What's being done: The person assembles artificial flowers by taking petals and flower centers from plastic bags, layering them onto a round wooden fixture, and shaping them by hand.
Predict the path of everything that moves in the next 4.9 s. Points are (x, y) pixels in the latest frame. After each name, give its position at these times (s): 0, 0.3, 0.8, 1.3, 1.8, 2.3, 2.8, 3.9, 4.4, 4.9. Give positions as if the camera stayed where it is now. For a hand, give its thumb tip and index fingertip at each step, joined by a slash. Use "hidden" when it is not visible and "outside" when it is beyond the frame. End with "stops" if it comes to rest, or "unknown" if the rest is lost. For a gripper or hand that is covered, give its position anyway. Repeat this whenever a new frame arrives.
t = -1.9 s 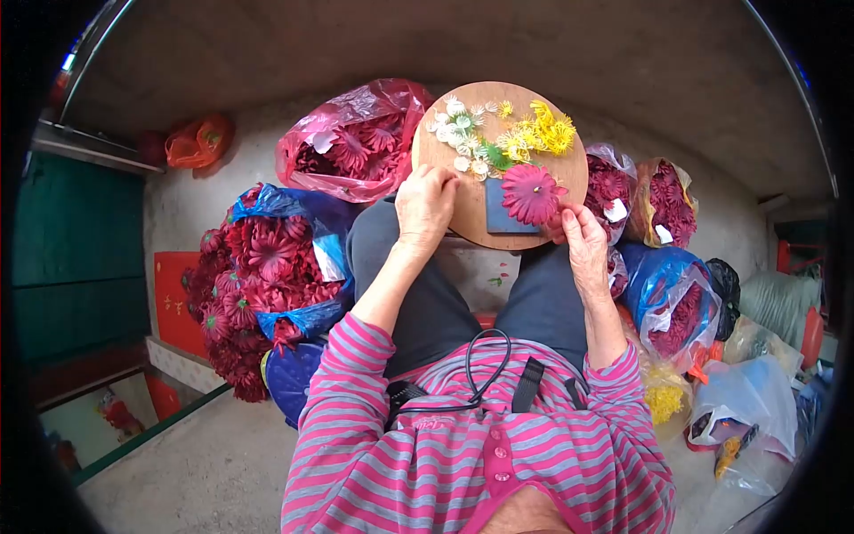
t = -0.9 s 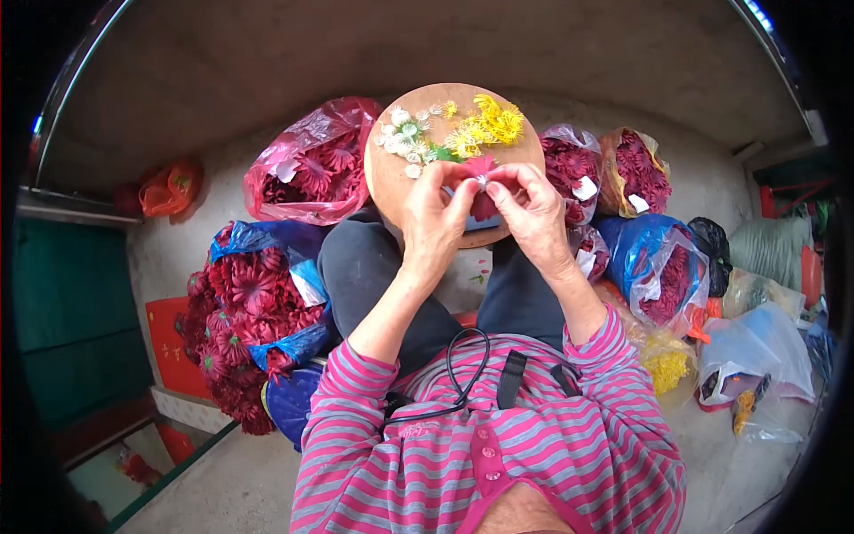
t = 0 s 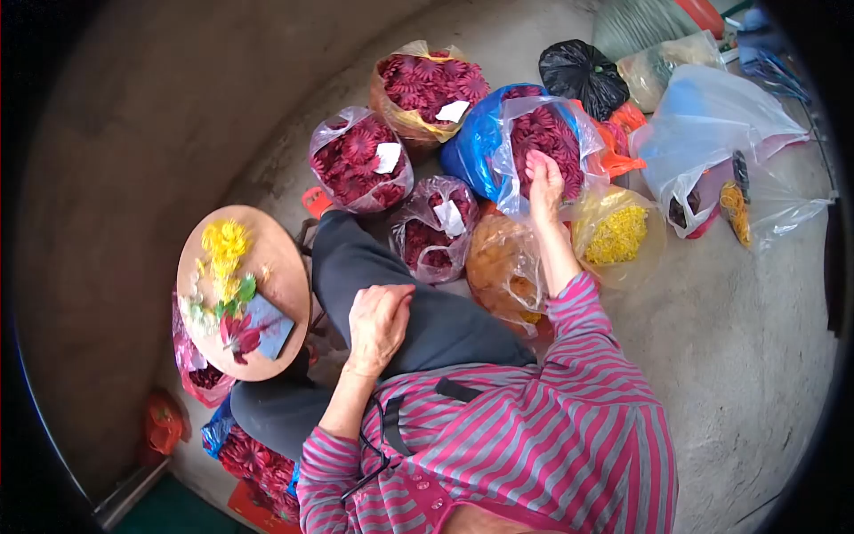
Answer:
crimson fabric petal layer: hidden hidden (542, 167) (511, 180) (332, 297) (257, 368) (223, 344) (230, 354) (230, 354) hidden
crimson fabric petal layer: hidden hidden hidden (530, 212) (456, 308) (346, 354) (296, 333) (262, 372) (276, 390) (231, 333)
left hand: (404, 307)/(408, 295) (420, 287)/(425, 278) unknown
right hand: (538, 159)/(532, 151) (520, 164)/(525, 158) (541, 171)/(535, 166) (526, 208)/(517, 187) (423, 290)/(391, 277) (265, 348)/(265, 351) (224, 326)/(233, 331) (270, 372)/(254, 353) (277, 406)/(266, 392) (230, 335)/(230, 328)

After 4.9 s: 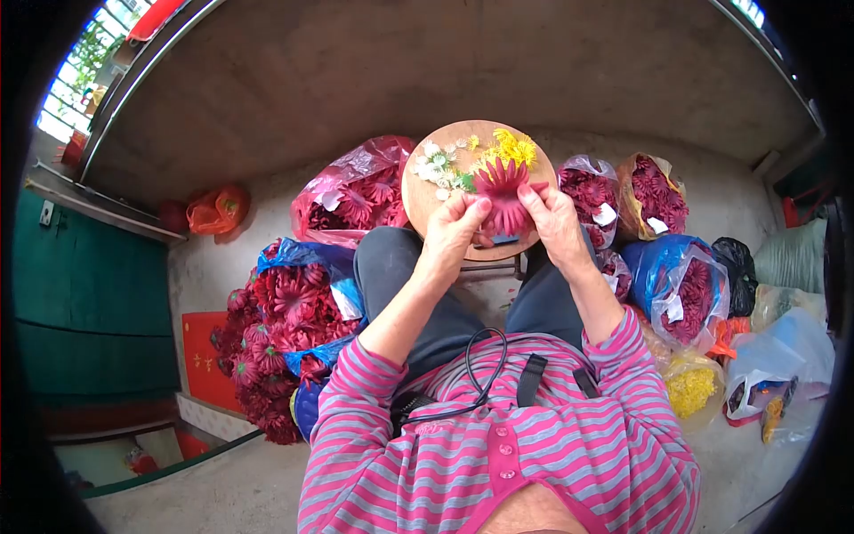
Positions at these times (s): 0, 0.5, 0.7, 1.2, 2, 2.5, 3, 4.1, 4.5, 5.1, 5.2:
large crimson fabric petal layer: hidden hidden hidden hidden (277, 327) (378, 296) (477, 229) (493, 205) stops
white plastic flower spacer: hidden hidden hidden hidden hidden hidden hidden (452, 191) (431, 200) (456, 269) (467, 269)
left hand: (484, 201)/(488, 207) (470, 206)/(473, 209) (466, 193)/(464, 181) (370, 260)/(365, 255) (287, 322)/(283, 321) (349, 283)/(355, 274) (454, 230)/(459, 229) (444, 202)/(446, 195) (429, 206)/(430, 211) (451, 268)/(450, 270) (460, 271)/(460, 272)
right hand: (519, 194)/(512, 192) (521, 205)/(519, 206) (531, 191)/(537, 168) (490, 206)/(492, 182) (450, 284)/(441, 258) (397, 287)/(395, 270) (496, 224)/(495, 225) (532, 218)/(526, 220) (489, 251)/(481, 256) (464, 271)/(461, 266) (476, 275)/(476, 269)

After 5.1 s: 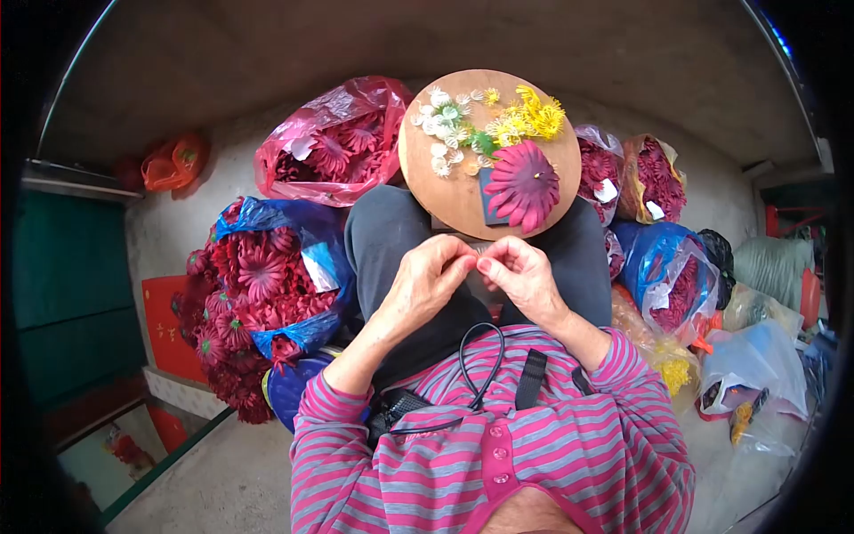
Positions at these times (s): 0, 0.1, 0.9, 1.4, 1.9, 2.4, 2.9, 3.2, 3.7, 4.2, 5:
white plastic flower spacer: (476, 258) (495, 262) (546, 173) hidden hidden hidden hidden hidden hidden hidden hidden
large crimson fabric petal layer: hidden hidden hidden hidden hidden hidden hidden (353, 152) (330, 201) (427, 256) (465, 273)
large crimson fabric petal layer: hidden hidden hidden hidden hidden hidden hidden hidden (307, 239) (378, 304) (414, 332)
left hand: (472, 258)/(469, 259) (487, 267)/(485, 266) (535, 183)/(533, 175) (522, 184)/(524, 174) (349, 176)/(334, 161) (335, 146)/(331, 137) (363, 144)/(364, 133) (332, 145)/(334, 138) (295, 199)/(310, 194) (378, 259)/(397, 258) (442, 281)/(450, 292)
right hand: (486, 260)/(480, 252) (504, 270)/(502, 261) (554, 185)/(556, 176) (557, 192)/(551, 179) (393, 292)/(382, 253) (383, 286)/(362, 259) (385, 281)/(361, 264) (382, 281)/(362, 263) (371, 242)/(371, 197) (443, 254)/(436, 256) (486, 278)/(478, 275)

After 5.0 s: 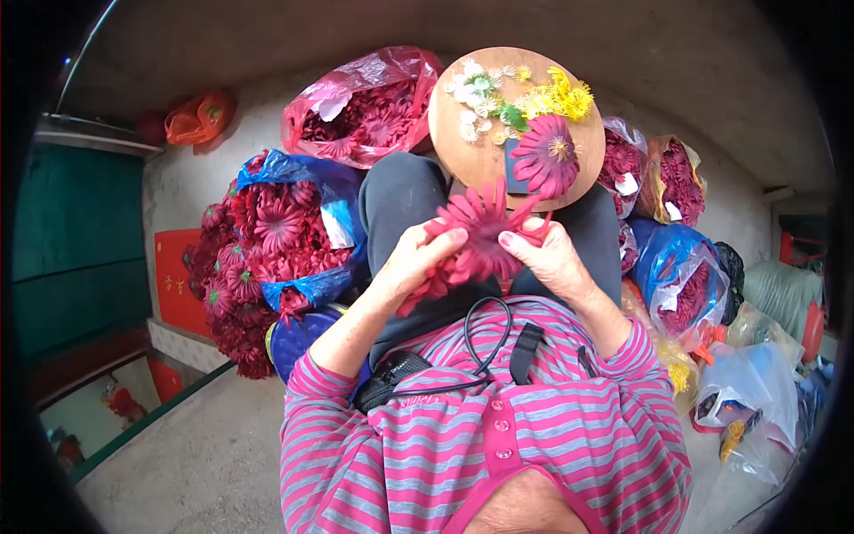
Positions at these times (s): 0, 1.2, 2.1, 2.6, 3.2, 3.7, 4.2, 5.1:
large crimson fabric petal layer: (483, 232) (549, 152) hidden hidden hidden hidden hidden hidden
large crimson fabric petal layer: (427, 283) (464, 217) (565, 155) (551, 160) (539, 137) (548, 155) stops
green plastic calyx: hidden hidden hidden hidden hidden (516, 113) (516, 113) (523, 79)
left hand: (461, 234)/(467, 248) (442, 162)/(487, 171) (553, 144)/(554, 144) (543, 147)/(545, 138) (546, 156)/(553, 135) (459, 148)/(455, 133) (465, 126)/(461, 118) (459, 118)/(456, 114)
right hand: (504, 239)/(496, 235) (553, 213)/(532, 225) (598, 143)/(590, 141) (567, 147)/(561, 144) (542, 151)/(546, 126) (620, 153)/(596, 139) (585, 105)/(575, 96) (536, 82)/(531, 79)

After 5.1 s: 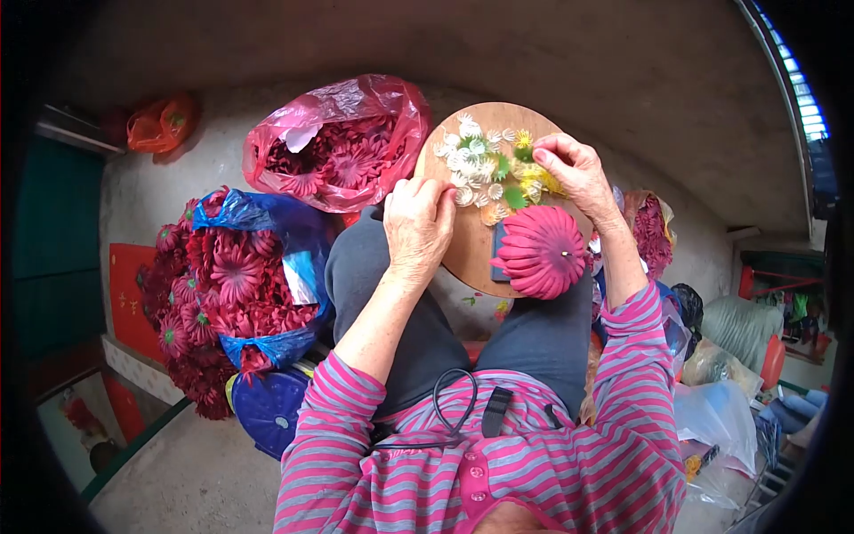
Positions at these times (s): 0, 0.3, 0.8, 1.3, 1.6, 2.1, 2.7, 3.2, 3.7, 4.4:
layered crimson artificial flower: (542, 251) (542, 251) (542, 251) (542, 251) (542, 251) (554, 237) (596, 238) (157, 336) hidden hidden
green plastic calyx: (524, 152) (542, 156) (562, 252) (557, 249) (565, 256) (559, 243) (577, 249) hidden hidden hidden
left hand: (450, 196)/(447, 191) (449, 193)/(446, 189) (449, 196)/(447, 190) (443, 197)/(442, 188) (477, 220)/(478, 206) (552, 257)/(555, 244) (576, 270)/(595, 234) (158, 356)/(147, 356) (434, 255)/(451, 234) (550, 197)/(557, 180)
right hand: (539, 160)/(534, 154) (557, 151)/(550, 143) (579, 249)/(570, 241) (576, 253)/(569, 242) (584, 262)/(583, 250) (563, 258)/(568, 248) (596, 268)/(597, 252) (577, 239)/(579, 226) (579, 224)/(580, 216) (572, 204)/(575, 194)

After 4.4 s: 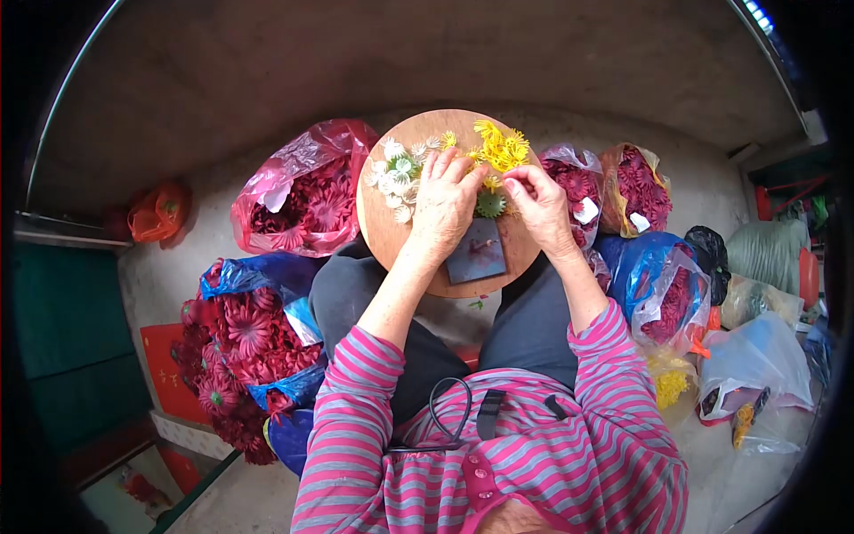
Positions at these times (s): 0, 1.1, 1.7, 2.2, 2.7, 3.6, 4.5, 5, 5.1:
yellow plastic flower center: (491, 183) (478, 268) (494, 243) (489, 248) (488, 246) (486, 242) (477, 244) stops
left hand: (482, 188)/(485, 169) (473, 280)/(475, 274) (467, 264)/(469, 250) (466, 266)/(467, 250) (466, 267)/(468, 250) (468, 266)/(468, 249) (497, 319)/(509, 304) (581, 300)/(593, 292) (580, 299)/(592, 291)
right hand: (506, 187)/(505, 176) (497, 287)/(498, 271) (511, 247)/(510, 234) (506, 251)/(505, 238) (509, 246)/(503, 234) (491, 259)/(493, 235) (594, 240)/(591, 232) (573, 262)/(571, 264) (560, 274)/(561, 273)

